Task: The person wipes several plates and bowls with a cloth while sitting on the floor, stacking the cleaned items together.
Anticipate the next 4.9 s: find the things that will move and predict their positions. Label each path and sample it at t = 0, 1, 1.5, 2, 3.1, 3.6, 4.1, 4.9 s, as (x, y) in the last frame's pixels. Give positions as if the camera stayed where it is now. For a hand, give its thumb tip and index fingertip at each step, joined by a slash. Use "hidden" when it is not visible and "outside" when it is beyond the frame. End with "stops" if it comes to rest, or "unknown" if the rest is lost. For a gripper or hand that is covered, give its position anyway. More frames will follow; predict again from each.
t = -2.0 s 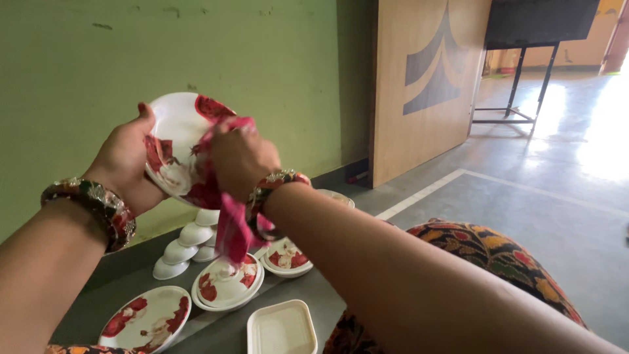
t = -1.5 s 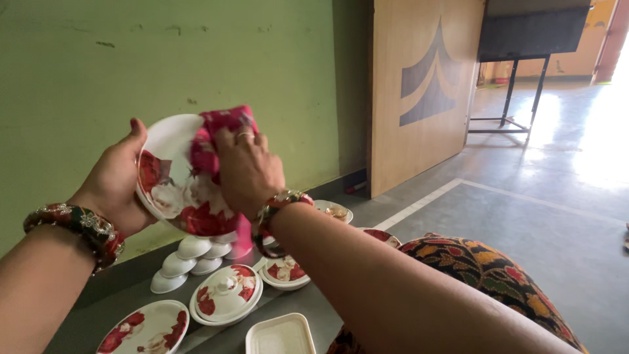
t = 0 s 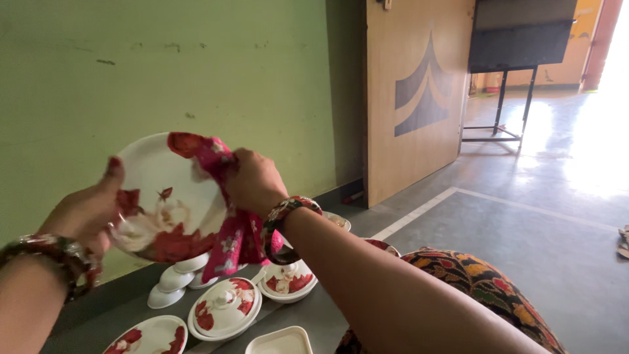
white plate with red flowers: (172, 197) (158, 179) (164, 195) (184, 199) (218, 265) (231, 280) (244, 298) (227, 291)
pink floral cloth: (228, 206) (190, 216) (205, 216) (205, 199) (226, 275) (265, 313) (254, 288) (226, 295)
left hand: (107, 158)/(144, 175) (167, 184)/(176, 175) (168, 209)/(175, 192) (173, 178)/(191, 181) (170, 263)/(200, 247) (191, 269)/(223, 252) (212, 286)/(239, 272) (185, 285)/(209, 276)
right hand: (225, 169)/(229, 161) (184, 219)/(171, 178) (229, 175)/(228, 171) (185, 191)/(181, 179) (224, 283)/(215, 266) (266, 278)/(257, 266) (248, 278)/(246, 262) (219, 323)/(213, 300)

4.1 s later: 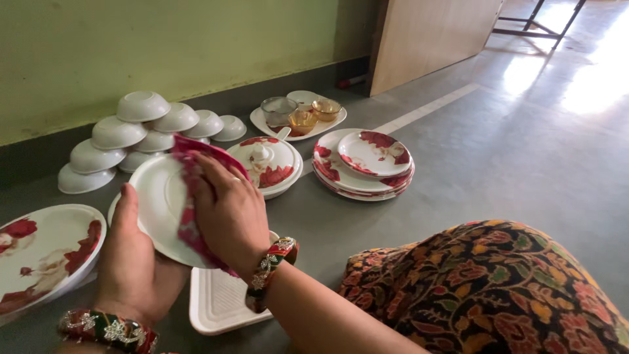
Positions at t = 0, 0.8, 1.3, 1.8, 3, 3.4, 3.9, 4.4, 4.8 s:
white plate with red flowers: (187, 208) (164, 194) (158, 191) (160, 193) (158, 206) (151, 205) (150, 221) (155, 207) (154, 212)
pink floral cloth: (201, 197) (148, 203) (150, 200) (156, 197) (205, 198) (133, 217) (134, 249) (149, 224) (158, 225)
left hand: (128, 186)/(180, 170) (83, 180)/(134, 170) (66, 179)/(133, 161) (85, 171)/(138, 161) (85, 182)/(150, 166) (62, 176)/(132, 166) (50, 212)/(131, 189) (73, 195)/(132, 171) (72, 197)/(136, 175)
right hand: (191, 180)/(190, 155) (134, 246)/(124, 210) (138, 239)/(129, 202) (146, 238)/(135, 197) (177, 205)/(192, 171) (103, 274)/(101, 215) (122, 293)/(111, 240) (140, 259)/(134, 215) (146, 252)/(153, 219)

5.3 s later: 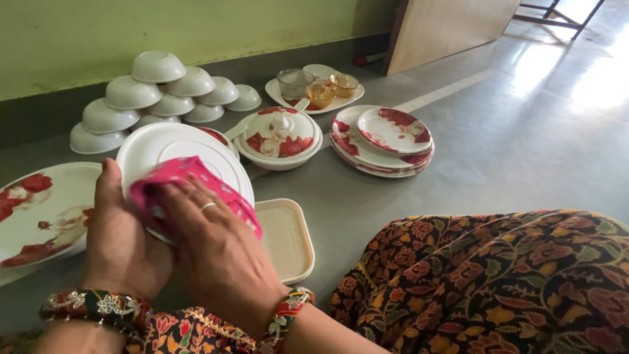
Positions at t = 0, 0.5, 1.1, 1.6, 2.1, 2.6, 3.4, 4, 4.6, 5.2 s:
white plate with red flowers: (186, 183) (190, 184) (194, 189) (186, 185) (201, 191) (199, 183) (192, 222) (128, 181) (98, 182) (118, 198)
pink floral cloth: (192, 192) (192, 194) (222, 184) (224, 177) (207, 166) (178, 166) (208, 189) (139, 228) (159, 169) (138, 177)
left hand: (104, 155)/(169, 139) (111, 158)/(171, 148) (124, 155)/(181, 145) (111, 155)/(166, 139) (137, 165)/(183, 156) (137, 166)/(184, 157) (93, 175)/(147, 170) outside/(74, 160) outside/(52, 143) outside/(71, 151)
right hand: (186, 229)/(176, 186) (185, 227)/(174, 198) (214, 207)/(199, 181) (219, 209)/(199, 163) (194, 200)/(178, 152) (160, 205)/(139, 167) (169, 90)/(227, 127) (116, 263)/(110, 207) (113, 140)/(163, 99) (55, 178)/(89, 112)

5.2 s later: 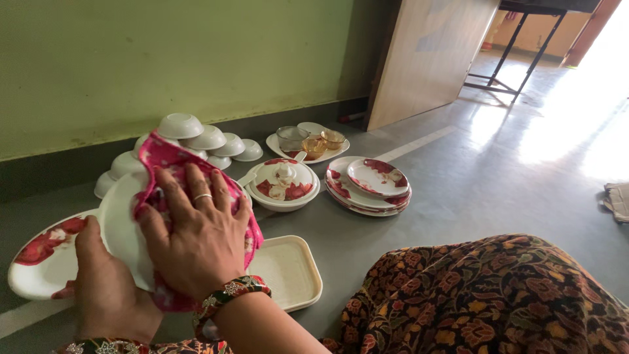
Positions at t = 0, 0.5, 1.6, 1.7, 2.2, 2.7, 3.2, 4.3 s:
white plate with red flowers: (172, 228) (179, 224) (184, 234) (186, 235) (172, 226) (193, 240) (208, 245) (221, 251)
pink floral cloth: (197, 211) (155, 225) (191, 234) (185, 232) (165, 223) (218, 239) (230, 215) (242, 243)
left hand: (92, 216)/(138, 193) (106, 216)/(148, 197) (104, 209)/(150, 194) (106, 209)/(156, 196) (94, 202)/(164, 139) (110, 203)/(155, 203) (139, 202)/(163, 199) (162, 235)/(169, 211)
right hand: (147, 212)/(165, 165) (122, 258)/(111, 226) (165, 156)/(204, 148) (140, 181)/(182, 148) (95, 213)/(163, 149) (203, 160)/(256, 149) (146, 151)/(152, 179) (220, 157)/(230, 168)

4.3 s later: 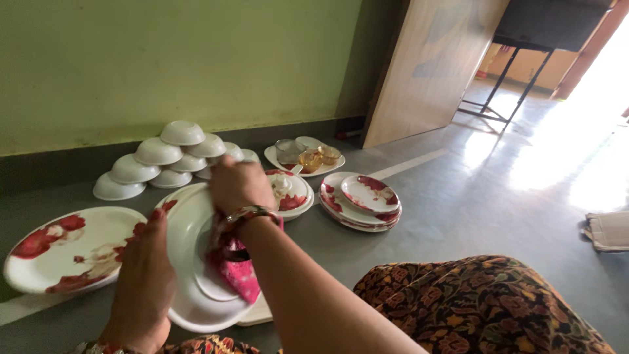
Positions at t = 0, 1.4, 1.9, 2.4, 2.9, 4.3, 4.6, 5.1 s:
white plate with red flowers: (214, 258) (201, 240) (193, 224) (209, 258) (198, 253) (155, 233) (170, 224) (161, 248)
pink floral cloth: (236, 251) (191, 245) (206, 246) (186, 260) (201, 247) (150, 265) (159, 243) (172, 254)
left hand: (157, 238)/(165, 215) (119, 218)/(167, 206) (118, 216)/(155, 204) (138, 224)/(184, 213) (128, 230)/(156, 224) (70, 232)/(104, 227) (69, 225)/(112, 216) (80, 239)/(117, 223)
right hand: (220, 164)/(228, 175) (147, 181)/(171, 156) (156, 277)/(153, 226) (184, 183)/(197, 188) (148, 247)/(153, 207) (135, 299)/(132, 252) (112, 264)/(109, 222) (135, 172)/(158, 177)

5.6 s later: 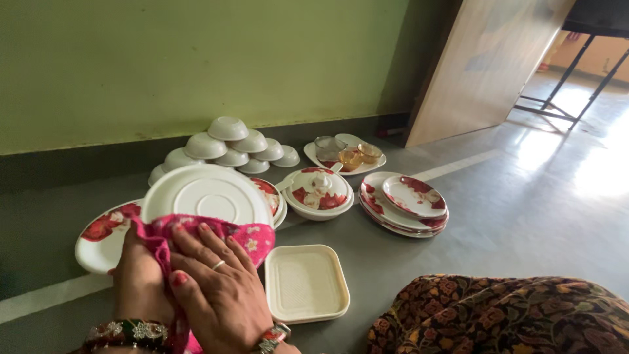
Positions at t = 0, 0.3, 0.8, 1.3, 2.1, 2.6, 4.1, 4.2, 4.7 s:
white plate with red flowers: (206, 216) (228, 210) (222, 246) (196, 213) (210, 234) (215, 231) (180, 223) (190, 223) (213, 244)
pink floral cloth: (201, 251) (227, 229) (227, 232) (192, 237) (205, 240) (207, 245) (199, 254) (201, 255) (222, 241)
left hand: (140, 218)/(174, 214) (162, 208)/(197, 195) (162, 212)/(190, 207) (112, 212)/(167, 200) (125, 209)/(175, 195) (151, 207)/(199, 197) (98, 215)/(148, 198) (97, 213)/(145, 196) (138, 214)/(190, 199)
right hand: (180, 278)/(173, 248) (171, 225)/(170, 185) (197, 158)/(210, 173) (168, 267)/(156, 234) (150, 216)/(174, 183) (156, 212)/(156, 195) (194, 252)/(200, 227) (171, 255)/(173, 219) (203, 159)/(212, 175)

